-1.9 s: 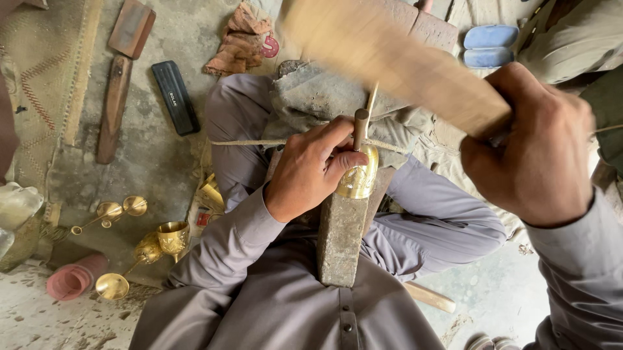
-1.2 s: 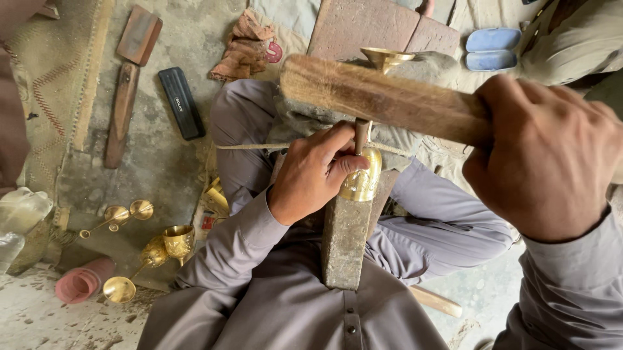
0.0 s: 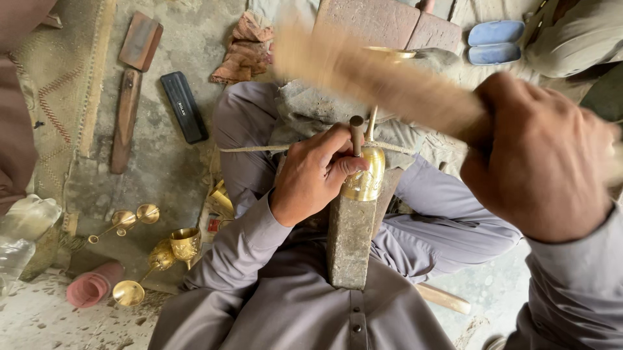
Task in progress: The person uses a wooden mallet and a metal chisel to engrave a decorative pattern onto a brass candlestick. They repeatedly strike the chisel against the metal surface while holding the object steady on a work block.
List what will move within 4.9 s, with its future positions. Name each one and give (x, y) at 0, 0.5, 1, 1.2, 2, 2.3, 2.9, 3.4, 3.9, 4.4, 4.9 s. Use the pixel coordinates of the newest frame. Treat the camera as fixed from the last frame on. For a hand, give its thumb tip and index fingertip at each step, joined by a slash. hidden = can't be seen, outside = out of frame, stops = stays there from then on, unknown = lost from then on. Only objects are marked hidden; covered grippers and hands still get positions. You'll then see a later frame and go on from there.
wooden mallet stick: (423, 99) (420, 111) (409, 104) (419, 113) (427, 115) (432, 125) (452, 112) (447, 149) (566, 140) (432, 68) (447, 123)
small metal chisel: (356, 138) (354, 145) (353, 144) (355, 147) (361, 160) (360, 160) (363, 160) (363, 162) (341, 123) (353, 127) (345, 135)
left hand: (369, 162)/(355, 145) (370, 162)/(352, 148) (372, 164)/(355, 149) (372, 165)/(354, 151) (369, 178)/(364, 159) (371, 179)/(365, 159) (375, 178)/(366, 164) (370, 173)/(365, 159) (360, 137)/(345, 118) (372, 138)/(355, 124) (361, 148)/(346, 143)
right hand: (491, 117)/(497, 106) (482, 118)/(483, 108) (478, 115)/(484, 101) (479, 116)/(490, 109) (486, 152)/(509, 132) (489, 158)/(500, 154) (499, 173)/(525, 150) (505, 164)/(510, 159) (523, 198)/(587, 156) (528, 135)/(536, 98) (499, 122)/(499, 105)

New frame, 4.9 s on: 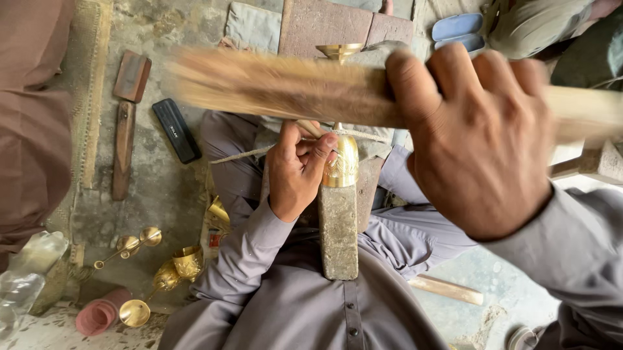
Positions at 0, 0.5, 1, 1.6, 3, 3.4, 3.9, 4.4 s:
wooden mallet stick: (385, 97) (408, 113) (395, 112) (400, 102) (422, 90) (435, 97) (449, 133) (478, 166)
small metal chisel: (315, 131) (316, 138) (324, 136) (333, 135) (350, 139) (358, 141) (366, 143) (364, 116)
left hand: (331, 140)/(319, 140) (334, 141)/(322, 142) (340, 144)/(327, 144) (348, 145)/(336, 139) (367, 150)/(352, 140) (371, 153)/(357, 141) (376, 156)/(363, 137) (367, 135)/(364, 110)
right hand: (427, 88)/(425, 73) (424, 105)/(432, 90) (460, 109)/(451, 101) (464, 110)/(468, 105) (470, 124)/(472, 108) (479, 129)/(485, 124) (505, 150)/(503, 143) (434, 204)/(459, 203)

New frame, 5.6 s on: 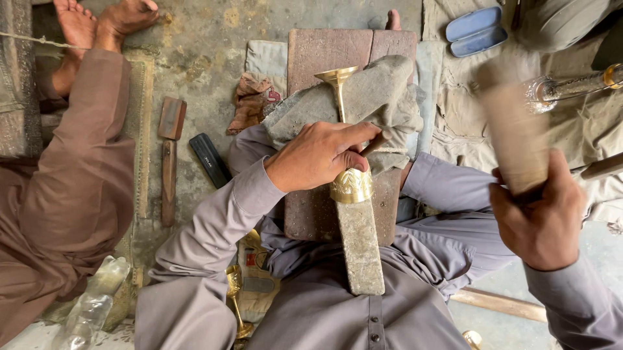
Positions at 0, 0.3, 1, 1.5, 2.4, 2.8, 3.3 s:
wooden mallet stick: (516, 141) (518, 119) (460, 136) (481, 105) (469, 105) (449, 108) (436, 155)
small metal chisel: (364, 149) (365, 150) (355, 148) (351, 145) (344, 151) (335, 153) (328, 162)
left hand: (370, 164)/(373, 137) (365, 165)/(369, 135) (362, 162)/(360, 134) (359, 163)/(353, 141) (351, 166)/(348, 139) (346, 166)/(340, 147) (337, 170)/(329, 162)
right hand: (501, 184)/(517, 159) (501, 175)/(520, 147) (497, 154)/(502, 122) (498, 147)/(499, 117) (497, 153)/(499, 117) (482, 151)/(488, 119) (484, 167)/(486, 149)

